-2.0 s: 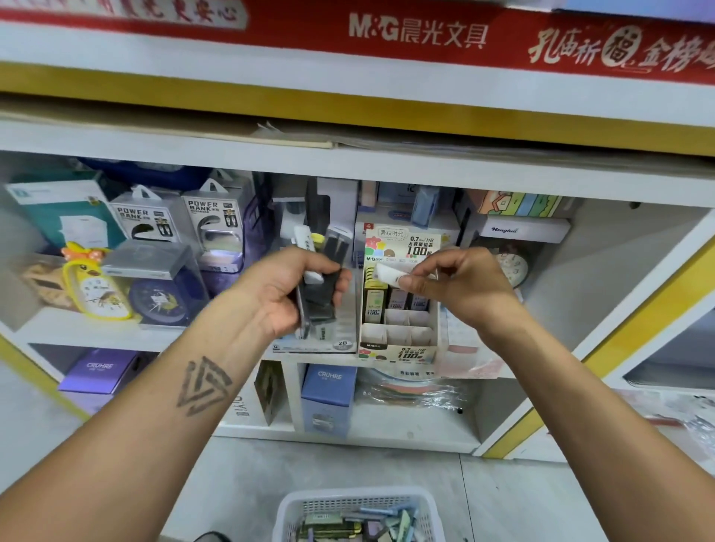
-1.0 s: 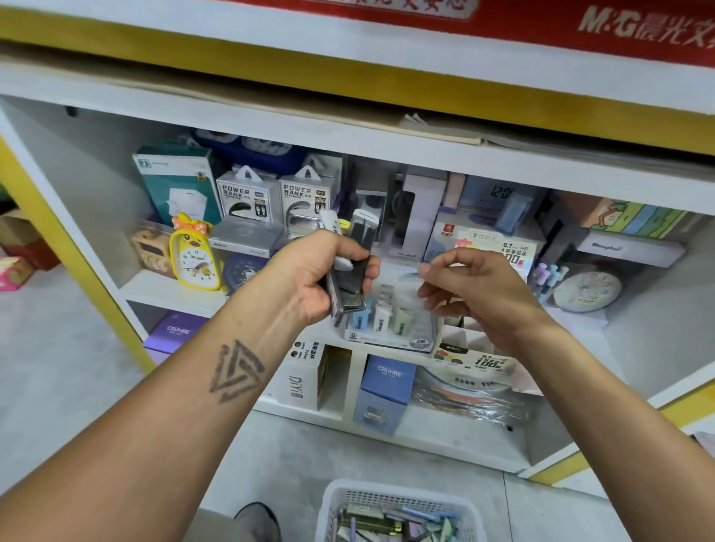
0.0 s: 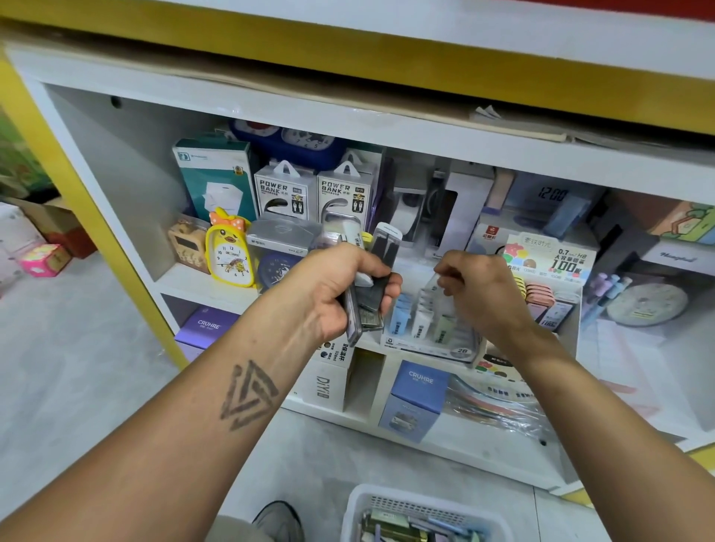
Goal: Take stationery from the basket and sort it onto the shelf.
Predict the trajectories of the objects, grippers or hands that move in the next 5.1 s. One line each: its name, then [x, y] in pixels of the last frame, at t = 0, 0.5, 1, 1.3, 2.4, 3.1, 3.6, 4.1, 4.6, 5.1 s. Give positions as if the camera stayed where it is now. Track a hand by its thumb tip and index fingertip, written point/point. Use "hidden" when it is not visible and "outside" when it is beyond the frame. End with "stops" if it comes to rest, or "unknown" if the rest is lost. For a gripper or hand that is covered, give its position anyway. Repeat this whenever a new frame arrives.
small white lead case: [431, 284] [423, 322] hidden hidden hidden hidden hidden hidden hidden hidden
small white lead case: [353, 235] [361, 237] [429, 268] [490, 247] [430, 284] [423, 323] hidden hidden hidden hidden
white-capped pencil lead case: [378, 268] [385, 271] [422, 308] [424, 291] [376, 275] [378, 276] [446, 298] [584, 302] [590, 311] [581, 308]
yellow-capped pencil lead case: [366, 240] [374, 242] [401, 258] [416, 267] [359, 248] [363, 250] [446, 267] [505, 313] [534, 319] [542, 320]
white-capped pencil lead case: [352, 313] [356, 316] [389, 337] [385, 333] [355, 319] [358, 322] [413, 335] [476, 332] [501, 337] [503, 337]
left hand: [387, 280]/[391, 272] [392, 283]/[398, 276] [449, 321]/[450, 313] [442, 314]/[449, 312] [392, 289]/[395, 281] [395, 291]/[398, 285] [472, 312]/[481, 311] [509, 295]/[517, 301] [527, 309]/[542, 308] [542, 319]/[544, 312]
right hand: [446, 274]/[439, 273] [449, 288]/[422, 273] [419, 266]/[419, 250] [487, 229]/[478, 216] [439, 272]/[436, 267] [446, 285]/[429, 285] [472, 260]/[468, 270] [646, 291]/[635, 280] [614, 293]/[620, 290] [593, 289]/[599, 288]

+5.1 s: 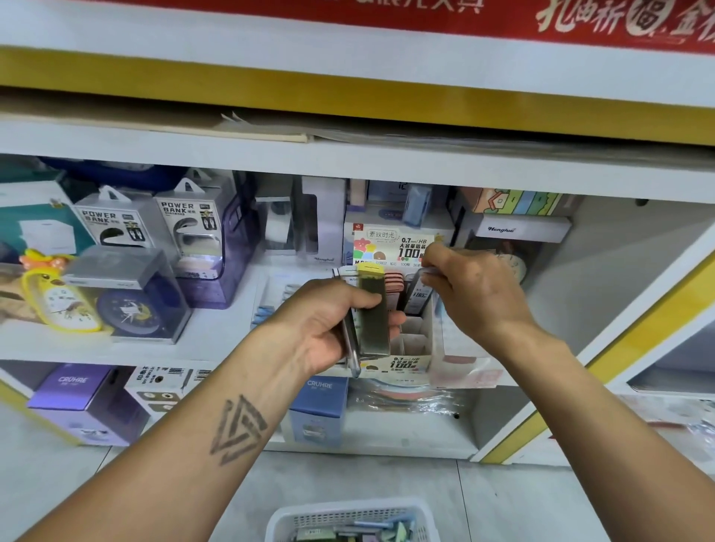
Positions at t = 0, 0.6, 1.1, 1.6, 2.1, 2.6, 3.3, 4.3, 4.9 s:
yellow-capped pencil lead case: [372, 311] [417, 316] [381, 300] [367, 309] [364, 296] stops
white-capped pencil lead case: hidden [355, 320] [316, 313] [329, 316] [420, 290] [417, 296] hidden hidden hidden
white-capped pencil lead case: [350, 333] [336, 327] [303, 321] [305, 325] [327, 323] [367, 346] [421, 287] [416, 307] [416, 303]
left hand: [379, 309]/[386, 301] [369, 300]/[378, 297] [320, 300]/[323, 291] [335, 315]/[341, 303] [381, 299]/[366, 301] [367, 336]/[376, 319] [382, 297]/[389, 280] [366, 361]/[382, 343] outside
right hand: [425, 271]/[430, 269] [432, 274]/[432, 266] [396, 280]/[390, 270] [376, 286]/[369, 284] [435, 256]/[438, 245] [428, 277]/[426, 268] [439, 265]/[442, 259] [426, 326]/[411, 325] outside

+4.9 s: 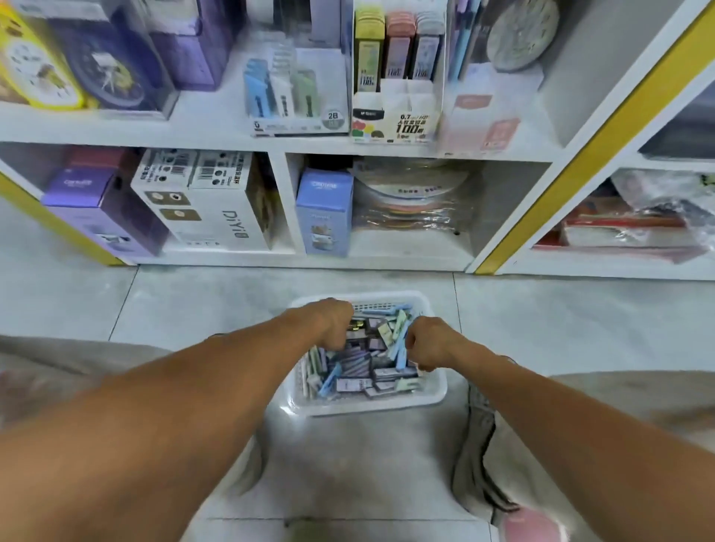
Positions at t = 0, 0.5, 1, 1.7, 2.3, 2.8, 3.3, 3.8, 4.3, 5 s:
yellow-capped pencil lead case: hidden hidden hidden hidden hidden hidden [419, 217] [458, 86] [422, 28] outside
small white lead case: hidden hidden hidden hidden hidden [363, 330] [405, 233] [442, 125] [392, 84] [339, 80]
white-capped pencil lead case: hidden hidden hidden hidden hidden [328, 355] [350, 267] [358, 180] [352, 119] [305, 106]
white-capped pencil lead case: hidden hidden hidden hidden hidden hidden [392, 202] [406, 60] [347, 10] [294, 3]
white-capped pencil lead case: hidden hidden hidden hidden hidden hidden [381, 199] [387, 53] [325, 3] outside
small green lead case: hidden hidden hidden hidden hidden hidden [382, 235] [395, 117] hidden hidden
left hand: [336, 342]/[332, 337] [381, 390]/[385, 353] [359, 379]/[357, 350] [340, 369]/[335, 329] [350, 363]/[353, 330] [345, 351]/[351, 335] [381, 269]/[386, 260] [407, 153]/[408, 135] [384, 61]/[383, 69] [335, 55]/[334, 63]
right hand: [422, 353]/[423, 356] [395, 379]/[396, 361] [389, 369]/[382, 344] [400, 360]/[390, 346] [406, 371]/[393, 357] [410, 357]/[395, 343] [426, 233]/[417, 221] [473, 87]/[466, 104] [436, 12]/[427, 28] outside

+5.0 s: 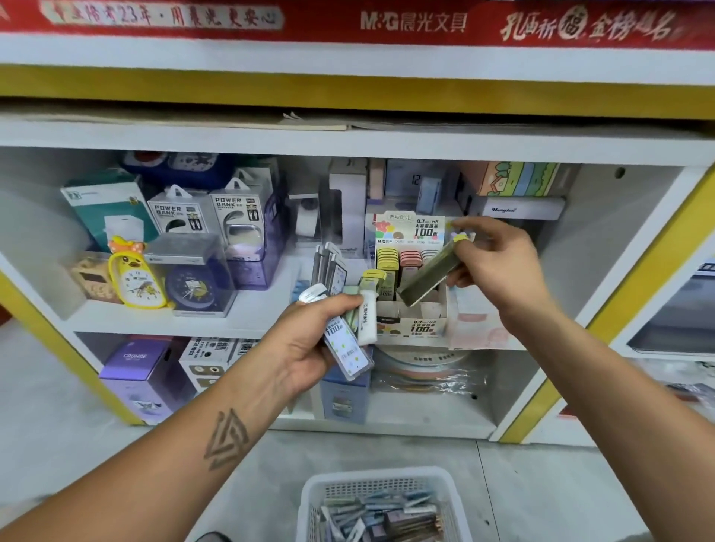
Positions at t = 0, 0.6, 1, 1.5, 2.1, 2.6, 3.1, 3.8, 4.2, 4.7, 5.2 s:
yellow-capped pencil lead case: [433, 270] [404, 275] [386, 270] [387, 281] hidden hidden hidden hidden hidden hidden hidden
yellow-capped pencil lead case: [372, 282] [365, 278] [380, 280] [410, 284] [396, 272] [388, 280] [388, 272] stops
small white lead case: [366, 317] [363, 311] [375, 316] [392, 329] [350, 307] [365, 313] [391, 294] [388, 289] [348, 262] [353, 274] [357, 301]
white-capped pencil lead case: [340, 335] [336, 328] [349, 330] [365, 342] [328, 327] [337, 328] [342, 324] [307, 311] [264, 281] [288, 290] [291, 299]
white-capped pencil lead case: [336, 272] [329, 260] [344, 261] [366, 276] [322, 258] [336, 254] [333, 258] hidden hidden hidden hidden
white-capped pencil lead case: [320, 266] [314, 256] [328, 257] [347, 273] [303, 256] [318, 252] [315, 256] [283, 246] [224, 225] [251, 240] [252, 248]
small green lead case: hidden hidden [356, 289] [381, 297] [339, 279] [352, 282] [351, 284] hidden hidden hidden hidden
left hand: [364, 306]/[362, 302] [358, 297]/[348, 290] [371, 301]/[362, 292] [396, 319]/[394, 309] [354, 308]/[354, 305] [368, 306]/[358, 290] [368, 296]/[357, 290] [326, 268]/[321, 271] [276, 240]/[276, 247] [307, 247]/[296, 258] [302, 253]/[296, 267]
right hand: [462, 247]/[450, 232] [409, 264]/[412, 256] [399, 261]/[394, 266] [429, 264]/[422, 262] [407, 254]/[402, 243] [392, 273]/[386, 275] [403, 290]/[399, 270] [405, 271]/[404, 269] [364, 249]/[365, 246] [365, 255]/[357, 251] [362, 279]/[358, 278]

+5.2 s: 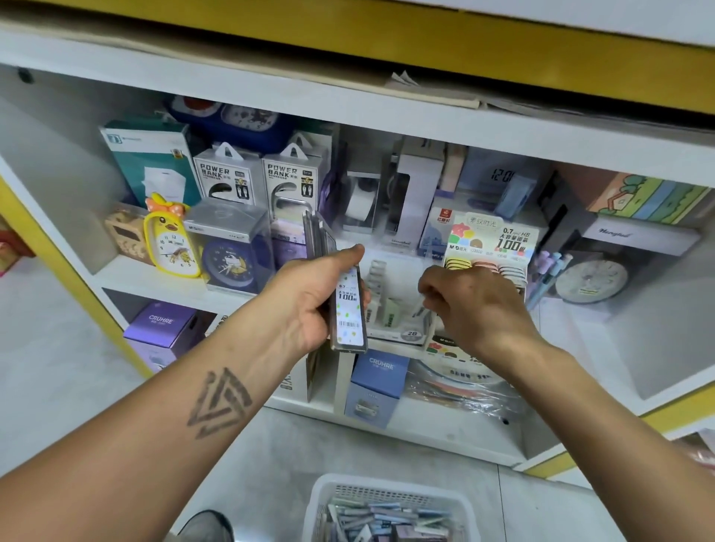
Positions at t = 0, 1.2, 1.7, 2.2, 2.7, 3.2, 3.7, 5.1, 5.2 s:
white-capped pencil lead case: [347, 304] [489, 285] [537, 281] [524, 290] hidden hidden hidden hidden hidden
white-capped pencil lead case: hidden [400, 250] [461, 279] [454, 287] [475, 291] [553, 269] [511, 308] hidden hidden
white-capped pencil lead case: [311, 237] [381, 237] [442, 259] [435, 264] [456, 268] [445, 272] [455, 276] [491, 306] [493, 304]
small green lead case: hidden hidden [466, 316] [464, 321] [485, 324] [462, 326] [473, 336] [482, 361] [481, 363]
left hand: [368, 252]/[358, 267] [431, 237]/[422, 264] [484, 279]/[485, 291] [480, 289]/[479, 300] [505, 307]/[500, 312] [481, 307]/[481, 313] [488, 314]/[494, 320] [510, 339]/[513, 348] [506, 348]/[509, 350]
right hand: [430, 290]/[424, 289] [492, 304]/[502, 231] [555, 271]/[560, 252] [537, 273]/[535, 260] [503, 268]/[502, 265] [574, 245]/[590, 236] [526, 286]/[523, 284] [507, 278]/[505, 269] [516, 276]/[517, 266]

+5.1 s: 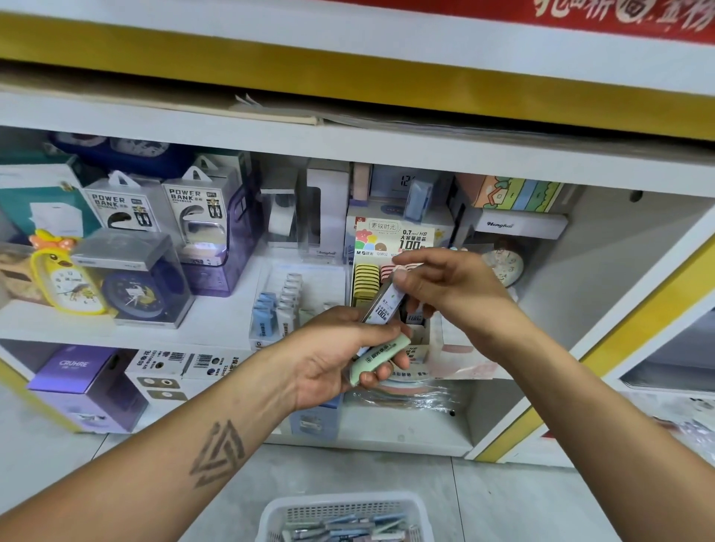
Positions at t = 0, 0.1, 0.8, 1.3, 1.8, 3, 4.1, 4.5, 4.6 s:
white-capped pencil lead case: [385, 304] [388, 302] [418, 304] hidden hidden hidden hidden hidden hidden
small green lead case: [379, 358] [379, 359] [370, 328] [333, 272] [319, 294] [309, 324] [309, 324] hidden hidden
left hand: [403, 333]/[410, 341] [401, 342]/[407, 343] [374, 322]/[375, 302] [311, 282]/[301, 266] [257, 334]/[286, 283] [250, 345]/[288, 297] outside outside outside
right hand: [396, 276]/[395, 267] [405, 272]/[404, 264] [424, 284]/[426, 284] [355, 283]/[351, 279] [338, 281]/[336, 275] [326, 292]/[308, 280] outside outside outside

